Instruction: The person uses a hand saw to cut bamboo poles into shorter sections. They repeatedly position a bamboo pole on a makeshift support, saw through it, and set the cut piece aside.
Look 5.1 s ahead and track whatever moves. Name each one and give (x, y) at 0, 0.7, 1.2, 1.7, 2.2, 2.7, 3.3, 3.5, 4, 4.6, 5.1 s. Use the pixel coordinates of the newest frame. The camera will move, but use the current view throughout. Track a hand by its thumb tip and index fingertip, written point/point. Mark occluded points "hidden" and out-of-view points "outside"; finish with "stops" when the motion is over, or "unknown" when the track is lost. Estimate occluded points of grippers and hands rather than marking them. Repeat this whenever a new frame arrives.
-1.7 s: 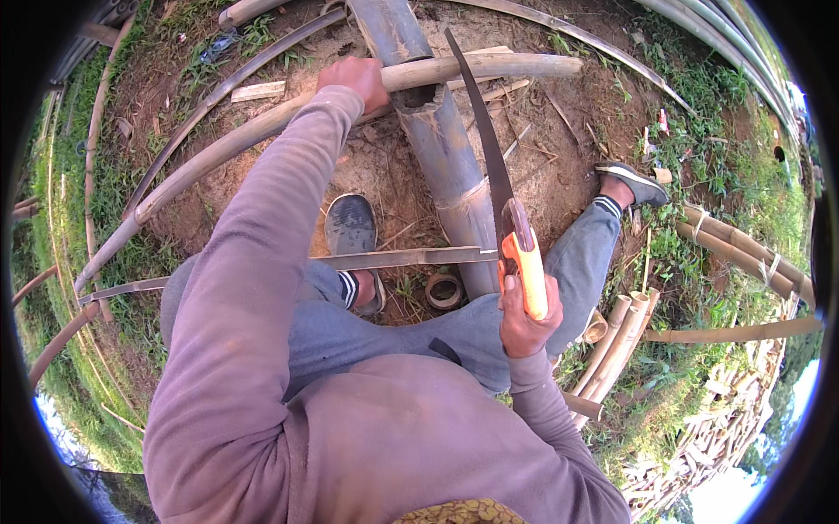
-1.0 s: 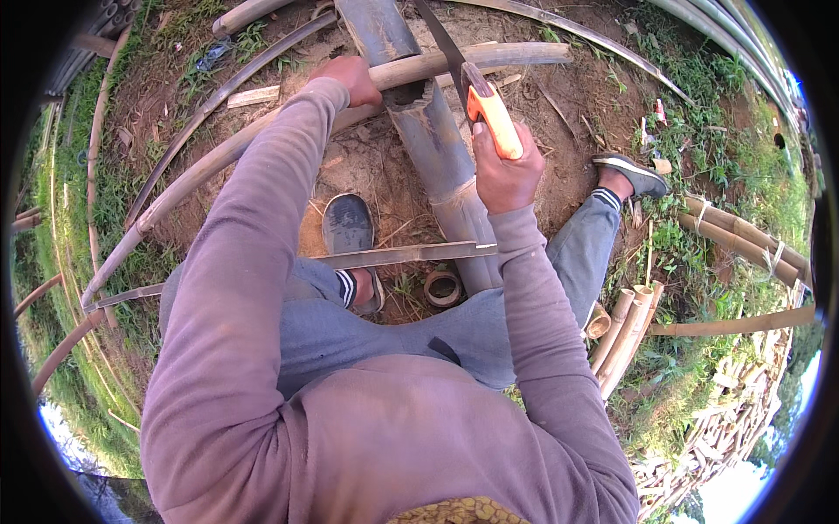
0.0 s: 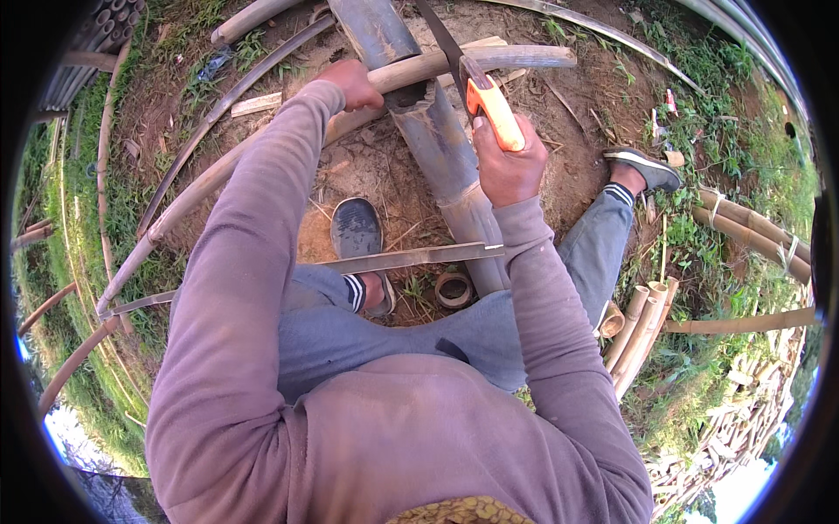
hand saw with orange handle: (461, 65) (551, 93) (549, 106) (549, 106) (549, 106) (549, 106) (549, 106) (549, 106) (549, 106) (549, 106) (560, 96)
shorter bamboo pole: (236, 160) (232, 162) (225, 169) (217, 172) (350, 71) (239, 132) (126, 29) outside (182, 189) (239, 393) (279, 425)
short bamboo offcut: (520, 56) (492, 91) (510, 71) (498, 122) (526, 304) hidden hidden hidden hidden hidden hidden
left hand: (370, 105)/(356, 102) (367, 109)/(354, 107) (365, 113)/(353, 99) (374, 78)/(363, 94) (348, 52)/(327, 66) (214, 155)/(201, 128) (112, 108)/(90, 73) (162, 61)/(149, 15) (420, 134)/(430, 42) (255, 437)/(238, 430) (278, 385)/(260, 386)
right hand: (479, 137)/(487, 134) (523, 135)/(549, 122) (521, 82)/(516, 56) (515, 161)/(519, 137) (510, 302)/(511, 287) (695, 428)/(697, 425) (497, 252)/(513, 220) (753, 145)/(788, 145) unknown

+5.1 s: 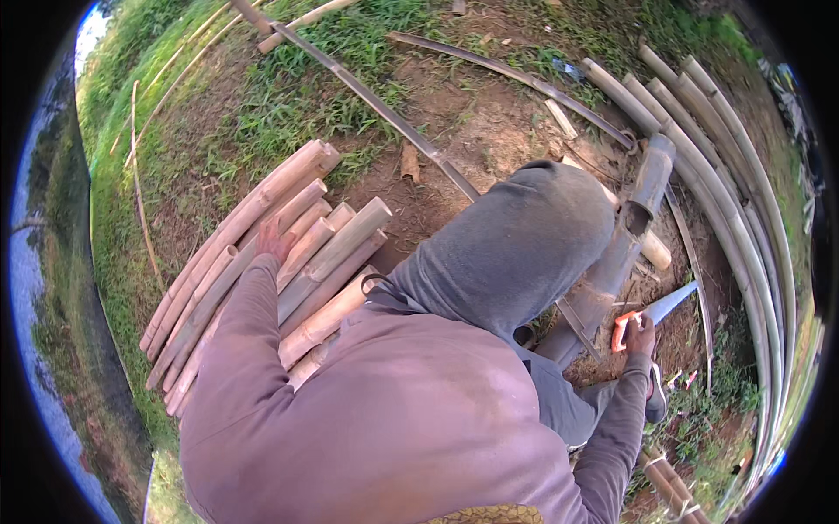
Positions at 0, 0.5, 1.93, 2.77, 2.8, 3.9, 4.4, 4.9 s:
hand saw with orange handle: (655, 312) (646, 315) (644, 316) (662, 296) stops
long pale bamboo pole: (760, 275) (760, 275) (742, 332) (703, 218) (699, 213) (607, 194) (625, 152) (628, 131)
notched bamboo measuring strip: (419, 141) (419, 141) (419, 141) (419, 141) (419, 141) (419, 141) (445, 169) (447, 129)
left hand: (290, 235)/(274, 216) (494, 124)/(501, 102) (559, 184)/(585, 163) (477, 66)/(489, 82) (478, 45)/(491, 59) (393, 39)/(380, 46) (469, 40)/(458, 45) (531, 183)/(526, 157)
right hand: (631, 317)/(642, 314) (598, 359)/(603, 362) (626, 341)/(625, 343) (659, 187)/(637, 185) (651, 183)/(627, 182) (562, 276)/(578, 253) (572, 278)/(579, 267) (609, 249)/(623, 227)

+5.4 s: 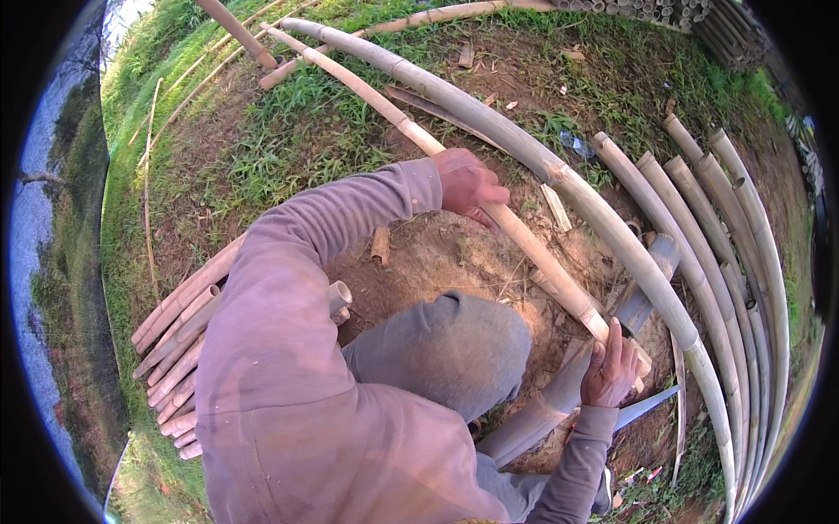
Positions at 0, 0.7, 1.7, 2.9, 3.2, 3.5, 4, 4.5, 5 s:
hand saw with orange handle: (629, 413) (629, 413) (629, 413) (605, 431) (569, 396) (569, 388) (560, 381) (553, 382) (565, 446)
long pale bamboo pole: (629, 249) (629, 249) (674, 314) (678, 321) (677, 319) stops
notched bamboo measuring strip: (430, 147) (454, 136) (591, 186) (572, 179) (572, 179) (572, 180) (576, 185) (576, 186) (556, 222)
left hand: (490, 233)/(486, 199) (498, 219)/(496, 187) (581, 235)/(615, 213) (577, 219)/(609, 204) (578, 219)/(610, 203) (577, 219)/(607, 203) (580, 219)/(609, 203) (578, 217)/(608, 200) (556, 242)/(581, 233)
right hand: (597, 343)/(617, 318) (598, 326)/(617, 305) (635, 267)/(650, 254) (546, 461)/(552, 463) (511, 444)/(523, 445) (514, 439)/(526, 440) (506, 423)/(513, 427) (504, 425)/(509, 429) (507, 488)/(512, 488)

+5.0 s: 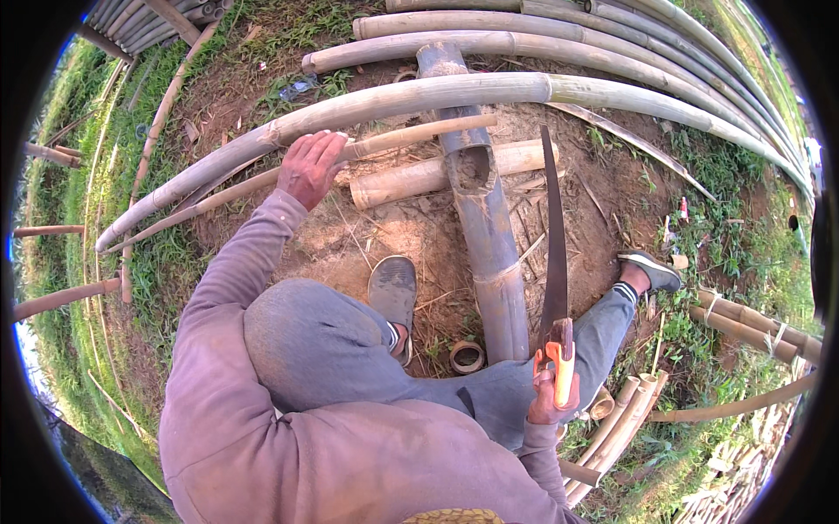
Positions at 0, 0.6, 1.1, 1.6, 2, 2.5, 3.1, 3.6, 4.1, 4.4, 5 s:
hand saw with orange handle: (556, 288) (576, 255) (489, 189) (433, 180) (423, 187) (427, 196) (417, 187) (393, 132) (401, 159) (433, 233) (422, 209)
long pale bamboo pole: (505, 88) (521, 92) (522, 105) (495, 105) (500, 107) (500, 108) (499, 108) (499, 109) (498, 106) (489, 108) (491, 107)
notched bamboo measuring strip: (275, 176) (250, 258) stops
left hand: (342, 167)/(345, 140) (336, 139)/(340, 102) (344, 146)/(345, 118) (385, 111)/(371, 103) (417, 104)/(385, 112) (422, 107)/(388, 112) (420, 106)/(386, 112) (394, 129)/(377, 100) (302, 157)/(297, 129) (299, 161)/(293, 134) (298, 161)/(293, 135)
right hand: (545, 374)/(550, 369) (556, 344)/(561, 344) (501, 277)/(531, 248) (449, 271)/(483, 241) (438, 278)/(473, 246) (445, 281)/(476, 252) (440, 274)/(470, 244) (424, 201)/(452, 173) (444, 240)/(466, 209) (459, 343)/(489, 302) (445, 301)/(470, 269)

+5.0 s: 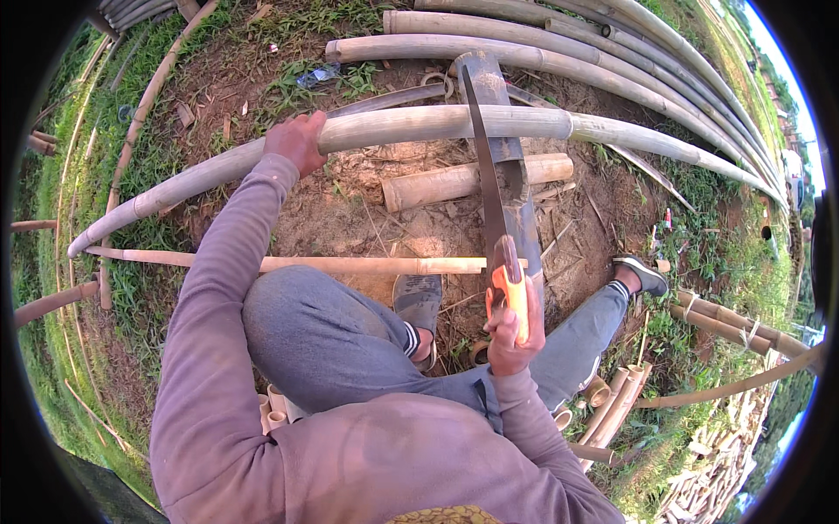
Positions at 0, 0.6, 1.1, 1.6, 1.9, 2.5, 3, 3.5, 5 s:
hand saw with orange handle: (496, 223) (488, 180) (496, 224) (500, 256) (488, 143) (492, 175) (484, 136) (485, 115) (489, 143)
right hand: (502, 307)/(518, 276) (500, 250)/(517, 221) (507, 318)/(521, 285) (511, 347)/(525, 311) (506, 208)/(520, 182) (507, 249)/(520, 222) (500, 204)/(514, 180) (497, 174)/(511, 152) (510, 213)/(519, 191)

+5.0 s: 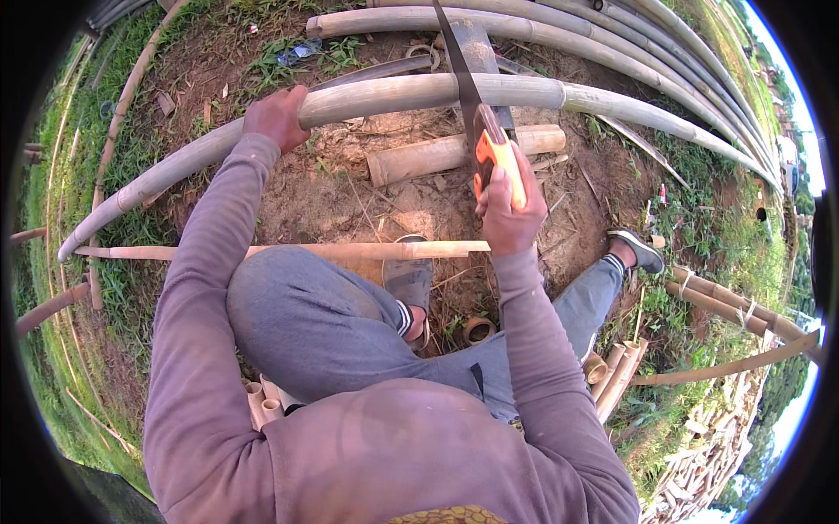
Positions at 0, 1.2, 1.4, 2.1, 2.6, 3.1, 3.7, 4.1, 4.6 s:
hand saw with orange handle: (473, 111) (467, 82) (491, 222) (472, 132) (479, 173) (487, 205) (466, 247) (537, 266) (475, 122)
left hand: (304, 130)/(299, 100) (303, 127)/(299, 98) (299, 130)/(294, 101) (303, 127)/(299, 98) (300, 129)/(297, 101) (300, 129)/(297, 99) (304, 129)/(300, 99) (301, 125)/(296, 94) (334, 118)/(329, 86)
right hand: (498, 182)/(506, 160) (489, 126)/(498, 104) (511, 303)/(520, 267) (496, 208)/(512, 181) (501, 238)/(516, 207) (504, 269)/(518, 234) (473, 329)/(500, 292) (531, 373)/(559, 339) (479, 202)/(511, 171)

